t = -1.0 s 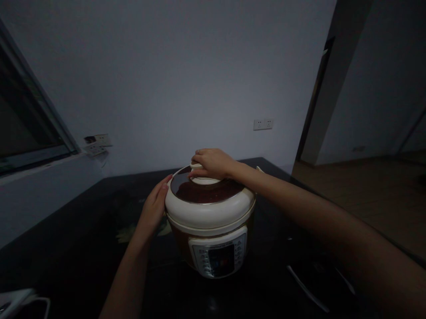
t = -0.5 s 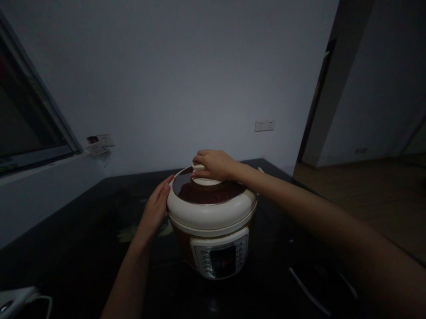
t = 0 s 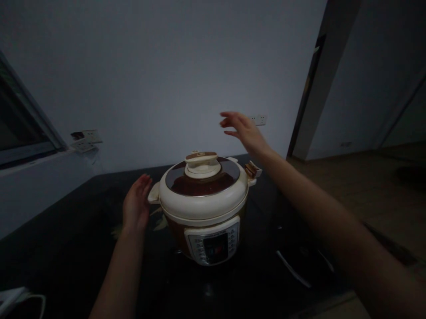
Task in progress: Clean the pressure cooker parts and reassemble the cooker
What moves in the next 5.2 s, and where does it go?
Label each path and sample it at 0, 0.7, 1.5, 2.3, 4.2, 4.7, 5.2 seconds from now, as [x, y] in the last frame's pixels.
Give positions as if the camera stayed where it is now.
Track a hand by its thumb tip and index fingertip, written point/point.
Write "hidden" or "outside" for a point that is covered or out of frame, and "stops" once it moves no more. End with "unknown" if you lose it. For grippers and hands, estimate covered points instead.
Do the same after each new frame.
brown and cream pressure cooker: [204, 211] [206, 210] [208, 210] [213, 201] hidden hidden [224, 197]
left hand: [143, 183]/[146, 177] [145, 186]/[156, 180] [153, 186]/[170, 180] [170, 179]/[182, 173] unknown
right hand: [230, 116]/[221, 119] [264, 168]/[248, 170] [250, 167]/[239, 172] [252, 164]/[249, 163] unknown

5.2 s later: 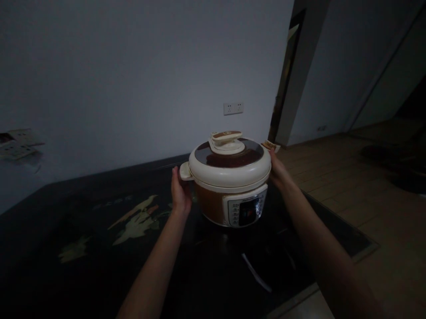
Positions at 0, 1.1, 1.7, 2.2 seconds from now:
left hand: [174, 169]/[182, 166] [253, 284]/[266, 263] [216, 277]/[231, 268] [193, 274]/[203, 265]
right hand: [269, 148]/[256, 151] [272, 230]/[272, 231] [253, 233]/[246, 231] [174, 286]/[166, 261]

